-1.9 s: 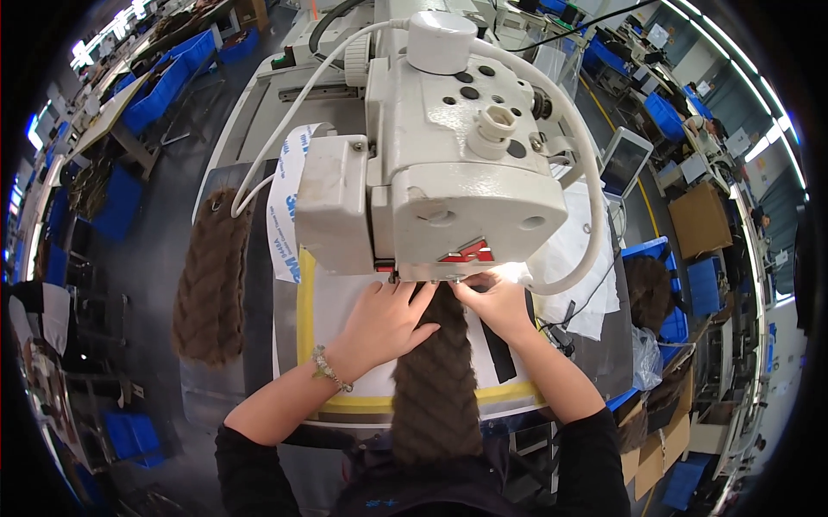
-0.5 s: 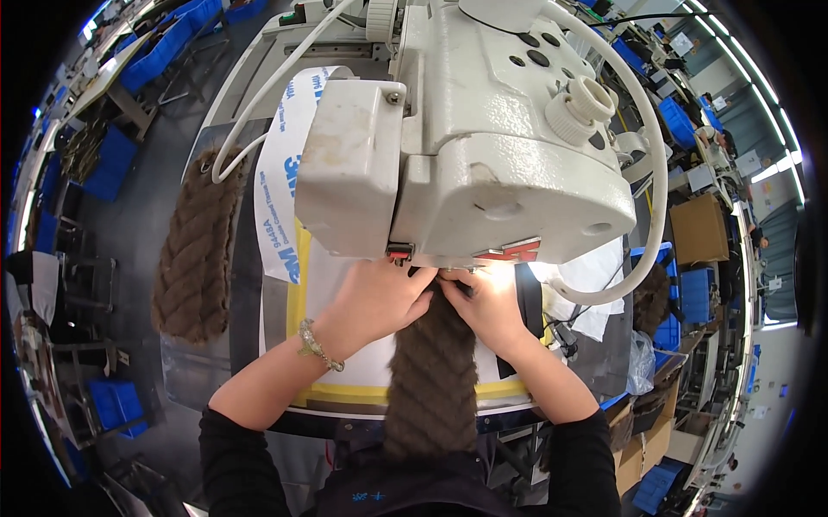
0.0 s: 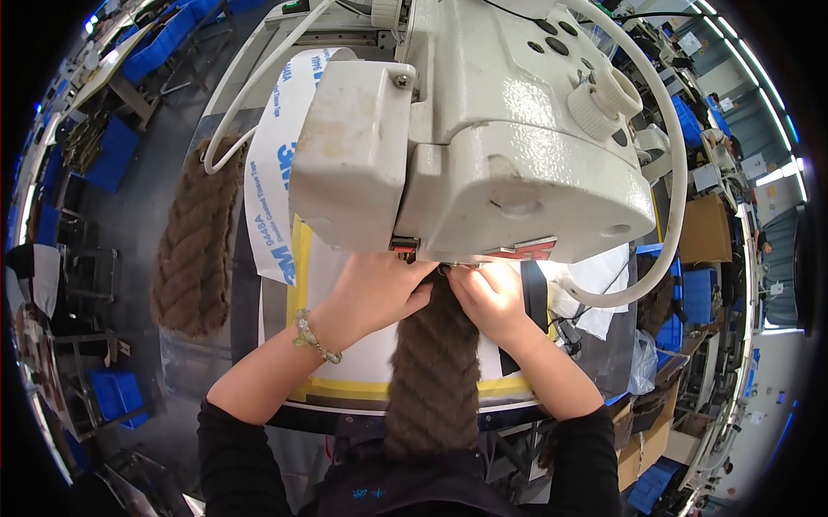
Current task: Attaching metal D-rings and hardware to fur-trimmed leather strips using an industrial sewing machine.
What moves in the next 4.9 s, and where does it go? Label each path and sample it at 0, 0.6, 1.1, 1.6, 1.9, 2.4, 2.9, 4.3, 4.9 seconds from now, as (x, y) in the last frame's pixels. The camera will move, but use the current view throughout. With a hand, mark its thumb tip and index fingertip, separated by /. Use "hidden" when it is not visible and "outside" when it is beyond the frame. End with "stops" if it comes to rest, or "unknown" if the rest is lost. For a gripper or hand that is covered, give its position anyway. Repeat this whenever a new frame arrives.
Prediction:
left hand: (427, 283)/(422, 266) (422, 285)/(423, 259) (423, 287)/(418, 265) (420, 285)/(416, 269) (419, 281)/(421, 269) (420, 281)/(416, 271) (415, 277)/(418, 267) (405, 285)/(408, 260) (403, 349)/(394, 300)
right hand: (451, 275)/(452, 265) (447, 269)/(453, 262) (444, 266)/(452, 255) (447, 267)/(449, 257) (446, 293)/(445, 266) (442, 310)/(443, 267) (439, 315)/(442, 265) (439, 307)/(437, 263) (486, 351)/(480, 305)

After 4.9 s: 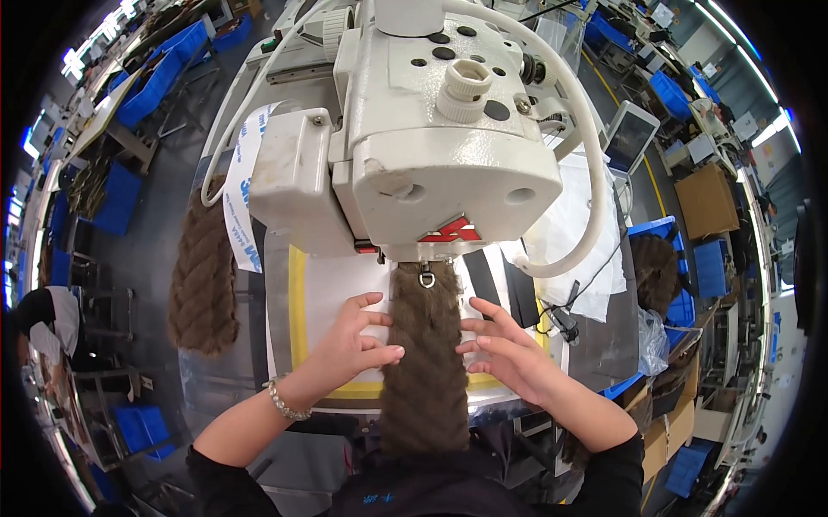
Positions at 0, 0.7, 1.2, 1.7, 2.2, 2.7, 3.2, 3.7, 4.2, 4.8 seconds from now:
brown fur strip with D-ring and black strap: (424, 362) (428, 394) stops
left hand: (398, 346)/(389, 304) (415, 393)/(418, 365) (428, 382)/(423, 364) (429, 385)/(421, 361) (421, 382)/(406, 365) (420, 381)/(414, 360) (421, 383)/(423, 360) (423, 384)/(425, 363) (421, 382)/(423, 357) (428, 374)/(426, 355)
right hand: (478, 342)/(472, 300) (433, 373)/(442, 363) (453, 357)/(450, 369) (457, 346)/(442, 360) (446, 372)/(455, 342) (450, 379)/(459, 347) (456, 368)/(454, 338) (451, 371)/(457, 341) (449, 362)/(455, 337) (445, 364)/(454, 335)

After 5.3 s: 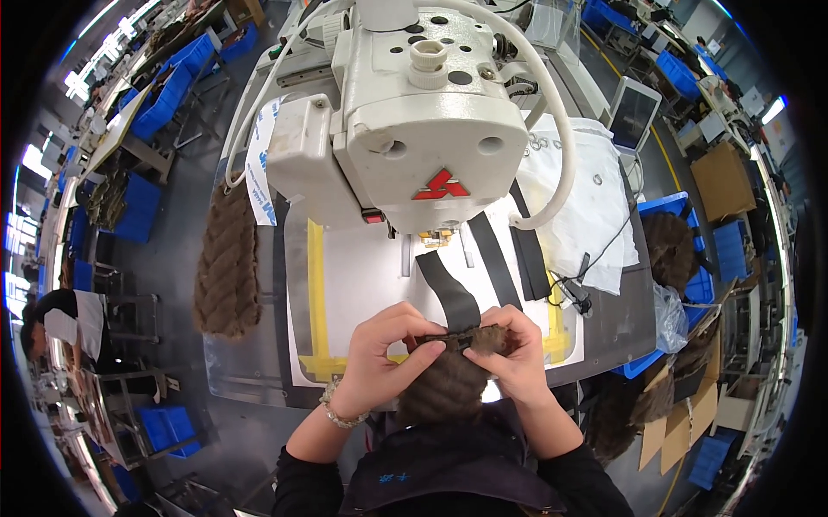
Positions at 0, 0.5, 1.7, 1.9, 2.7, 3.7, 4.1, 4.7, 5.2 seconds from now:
brown fur strip with D-ring and black strap: (446, 383) (451, 380) (460, 391) (463, 390) (453, 414) (658, 254) (669, 245) stops
left hand: (438, 347)/(439, 334) (438, 346)/(437, 334) (465, 379)/(441, 366) (470, 378)/(445, 365) (429, 318)/(437, 311) (458, 331)/(476, 287) (492, 344)/(505, 315) (484, 321)/(503, 309) (484, 295)/(487, 273)
right hand: (463, 353)/(474, 332) (463, 361)/(476, 339) (484, 346)/(482, 348) (488, 348)/(488, 349) (482, 443)/(469, 421) (649, 276)/(663, 276) (674, 232)/(689, 217) (533, 315)/(529, 287) (493, 298)/(494, 290)

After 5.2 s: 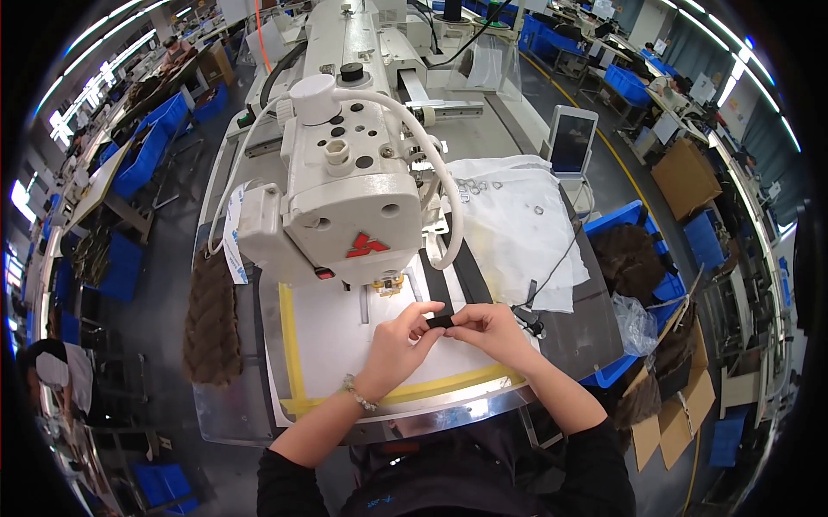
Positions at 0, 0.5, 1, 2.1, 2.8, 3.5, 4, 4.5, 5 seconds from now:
black leather strip: (437, 291) (427, 290) (407, 303) (391, 294) stops
left hand: (439, 332)/(439, 311) (420, 348)/(426, 344) (405, 346)/(411, 341) (396, 335)/(408, 312) (409, 344)/(409, 319) stops
right hand: (450, 334)/(450, 326) (442, 332)/(428, 317) (434, 300)/(414, 290) (440, 303)/(428, 292) (440, 302)/(427, 292) (441, 301)/(429, 283) (441, 302)/(428, 280) (438, 304)/(427, 281) (433, 307)/(426, 282)

